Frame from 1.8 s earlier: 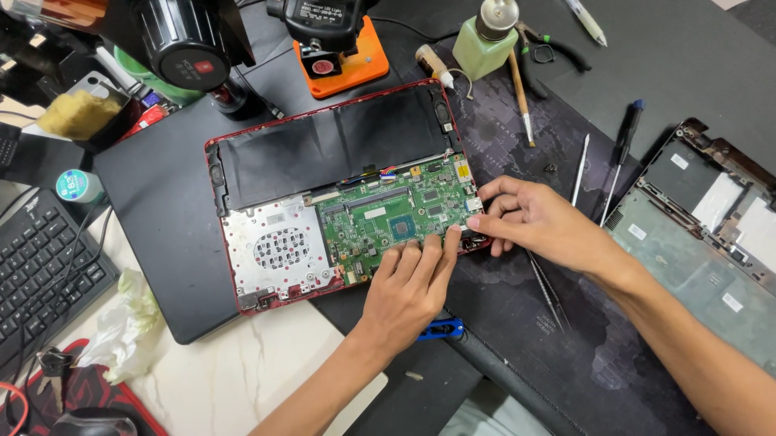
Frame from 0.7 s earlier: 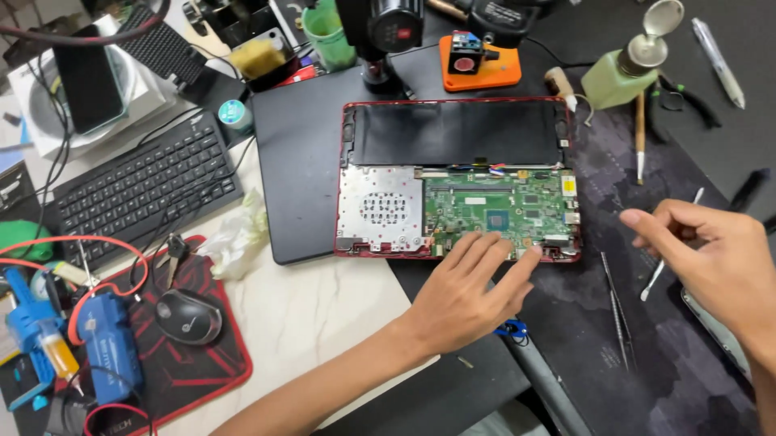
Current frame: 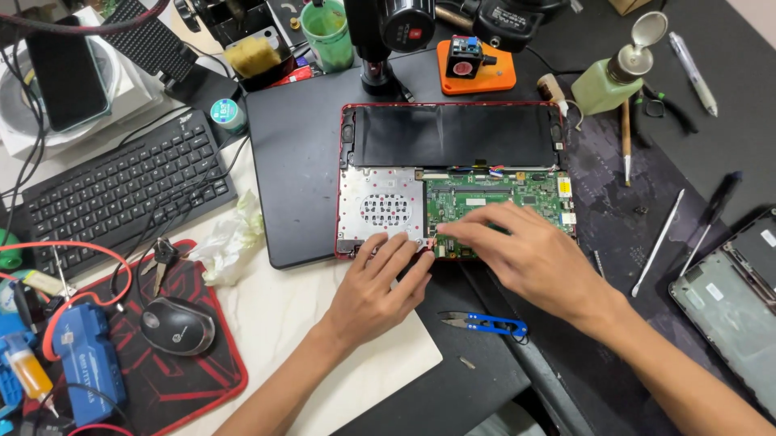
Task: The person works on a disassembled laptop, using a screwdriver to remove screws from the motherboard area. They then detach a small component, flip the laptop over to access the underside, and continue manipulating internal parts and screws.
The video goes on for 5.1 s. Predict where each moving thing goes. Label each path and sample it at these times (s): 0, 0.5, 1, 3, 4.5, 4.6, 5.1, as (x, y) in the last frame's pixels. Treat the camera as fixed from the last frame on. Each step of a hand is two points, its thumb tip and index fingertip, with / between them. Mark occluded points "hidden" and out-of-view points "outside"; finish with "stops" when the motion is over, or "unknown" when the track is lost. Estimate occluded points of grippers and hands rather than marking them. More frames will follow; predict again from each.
red laptop with exposed motherboard: (455, 182) (455, 182) (455, 182) (455, 182) (424, 256) (425, 259) (449, 288)
left hand: (424, 278)/(427, 254) (427, 284)/(432, 244) (424, 284)/(434, 245) (472, 249)/(502, 258) (374, 296)/(371, 282) (363, 297)/(360, 287) (402, 219)/(395, 214)
right hand: (475, 254)/(450, 227) (493, 225)/(470, 199) (527, 223)/(513, 198) outside (547, 238)/(560, 215) (547, 265)/(554, 239) (506, 400)/(489, 385)

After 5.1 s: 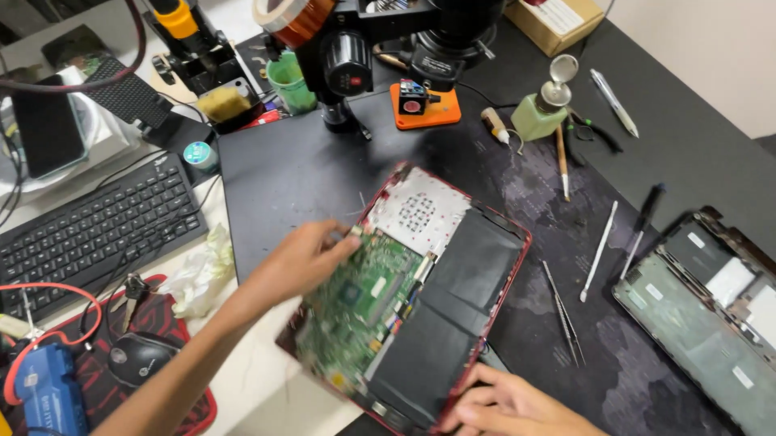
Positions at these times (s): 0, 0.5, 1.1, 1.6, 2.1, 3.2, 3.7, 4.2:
red laptop with exposed motherboard: (406, 303) (415, 226) (422, 222) (413, 224) stops
black laptop bottom case: (709, 315) (709, 315) (709, 315) (727, 340) outside (746, 289) (424, 273) (411, 264)
black access panel: hidden hidden hidden hidden hidden (704, 207) (449, 222) (441, 225)
left hand: (356, 239)/(351, 237) (420, 154)/(411, 148) (442, 163)/(441, 135) (621, 244)/(646, 220) (660, 250)/(676, 227) (587, 240)/(578, 211) (416, 188)/(425, 173) (450, 230)/(454, 192)
right hand: (463, 408)/(450, 396) (388, 346)/(373, 298) (430, 367)/(391, 327) (659, 373)/(686, 354) outside outside (498, 385)/(475, 357) (482, 414)/(458, 395)

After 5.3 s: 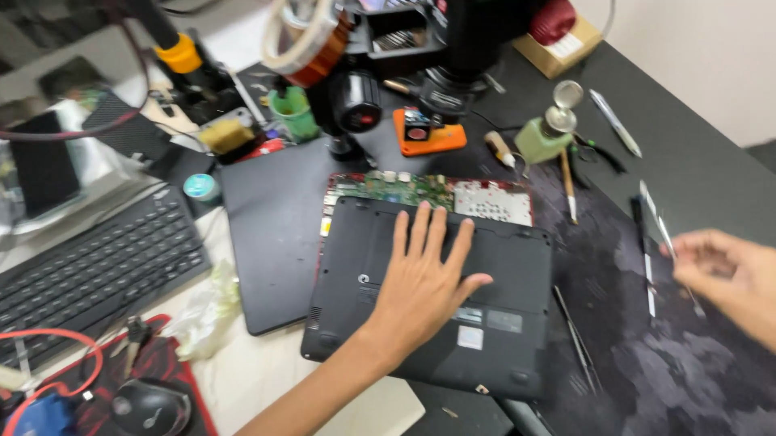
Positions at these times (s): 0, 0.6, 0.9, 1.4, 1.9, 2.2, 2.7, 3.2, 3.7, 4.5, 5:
silver metal spudger: (671, 246) (524, 168) (510, 179) (517, 180) (512, 184) (515, 192) (637, 175) (600, 261) stops
left hand: (488, 278)/(465, 221) (507, 292)/(479, 227) (508, 287)/(471, 225) (509, 287)/(471, 220) (506, 288)/(468, 223) (504, 287)/(466, 222) (504, 286)/(464, 225) (505, 288)/(472, 227) (500, 286)/(471, 229) (510, 291)/(469, 231) (484, 271)/(462, 216)
right hand: (677, 268)/(671, 251) (518, 184)/(521, 169) (506, 193)/(509, 182) (510, 195)/(502, 186) (501, 209)/(503, 195) (504, 219)/(507, 205) (612, 214)/(612, 194) (577, 249)/(590, 227) (495, 263)/(502, 238) (493, 244)/(506, 237) (485, 230)/(488, 208)

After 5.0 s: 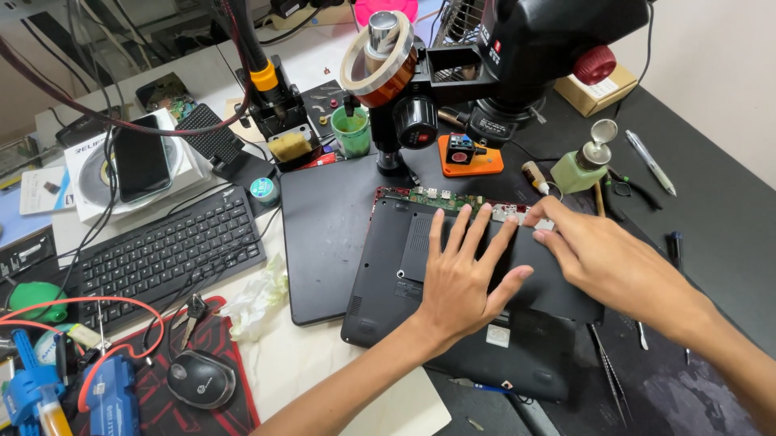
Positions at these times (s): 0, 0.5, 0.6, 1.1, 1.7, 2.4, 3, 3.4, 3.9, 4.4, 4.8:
black laptop bottom case: (463, 300) (465, 288) (465, 288) (465, 288) (465, 288) (465, 288) (473, 294) (489, 268) (482, 256) stops
black access panel: (503, 264) (532, 239) (549, 243) (610, 296) outside (757, 304) (757, 304) (757, 304) hidden hidden hidden
left hand: (528, 271)/(509, 220) (471, 205)/(453, 207) (473, 200)/(442, 181) (572, 267)/(580, 260) (666, 281)/(669, 272) (465, 252)/(450, 241) (386, 270)/(364, 245) (379, 255)/(353, 213) (384, 253)/(366, 212) (377, 258)/(361, 223) (381, 260)/(370, 227)
right hand: (531, 234)/(534, 216) (568, 225)/(584, 197) (589, 240)/(604, 210) (584, 348)/(617, 263) (708, 302)/(759, 244) (634, 314)/(640, 286) (578, 316)/(593, 301) (623, 302)/(622, 279) (596, 264)/(597, 254) (580, 278)/(581, 261) (587, 276)/(590, 259)

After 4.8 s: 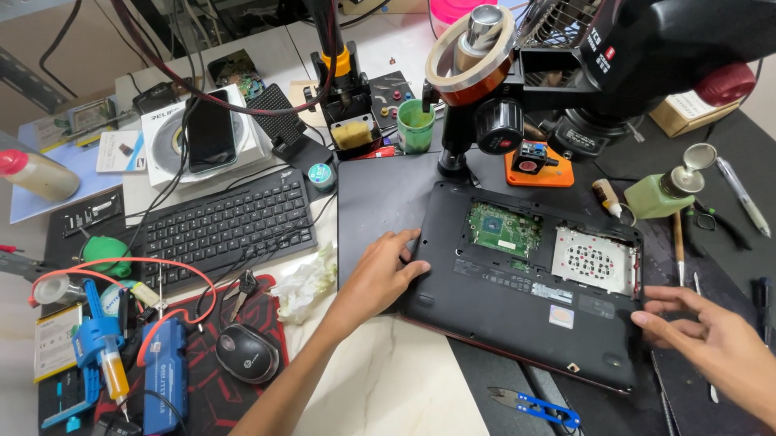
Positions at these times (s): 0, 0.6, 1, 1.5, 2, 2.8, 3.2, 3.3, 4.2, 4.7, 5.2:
red laptop with exposed motherboard: (527, 285) (531, 284) (532, 284) (544, 281) (536, 283) (548, 289) (546, 287) (545, 287) (530, 287) stops
black laptop bottom case: (527, 281) (530, 283) (532, 283) (545, 279) (536, 282) (550, 287) (551, 285) (546, 286) (530, 286) stops
left hand: (426, 267)/(416, 231) (421, 297)/(414, 260) (414, 300)/(418, 267) (422, 302)/(416, 262) (426, 304)/(419, 261) (415, 275)/(415, 249) (428, 286)/(417, 250) (429, 287)/(418, 251) (432, 289)/(422, 254) (439, 309)/(437, 294) (457, 355)/(466, 332)
right hand: (645, 313)/(649, 294) (641, 294)/(645, 276) (651, 278)/(648, 273) (672, 261)/(680, 266) (646, 272)/(654, 273) (664, 254)/(668, 266) (668, 260)/(662, 267) (662, 262)/(660, 271) (639, 278)/(649, 280) (541, 393)/(544, 362) (549, 376)/(541, 350)

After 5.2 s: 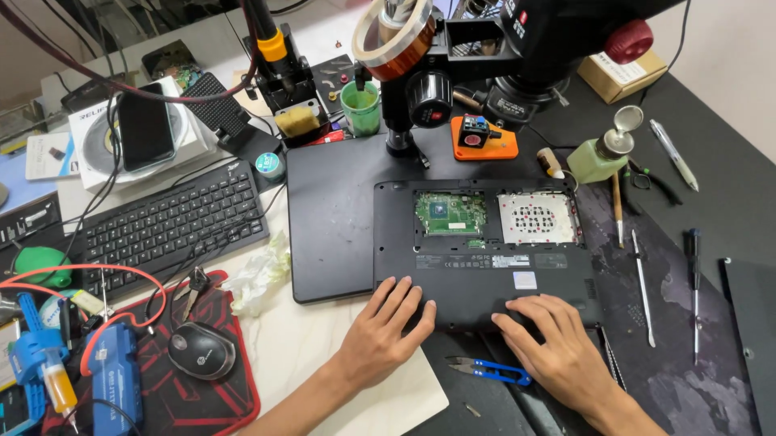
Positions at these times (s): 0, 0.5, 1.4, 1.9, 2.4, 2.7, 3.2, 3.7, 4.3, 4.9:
red laptop with exposed motherboard: (483, 254) (483, 254) (485, 262) (483, 263) (491, 247) (499, 230) (503, 236) (488, 251) (492, 262) (477, 272)
black laptop bottom case: (483, 253) (483, 253) (485, 259) (483, 258) (492, 236) (500, 218) (505, 226) (488, 245) (493, 264) (477, 287)
left hand: (423, 326)/(430, 303) (418, 321)/(432, 302) (416, 324)/(428, 305) (420, 326)/(414, 301) (384, 266)/(383, 249) (395, 239)/(384, 216) (396, 253)/(387, 230) (375, 306)/(388, 288) (401, 351)/(360, 266) (367, 326)/(355, 297)
right hand: (511, 337)/(500, 313) (507, 333)/(500, 312) (552, 321)/(543, 307) (587, 323)/(583, 310) (603, 286)/(624, 269) (636, 251)/(655, 234) (713, 245)/(629, 225) (601, 235)/(574, 238) (601, 272)/(575, 241) (580, 303)/(578, 261)

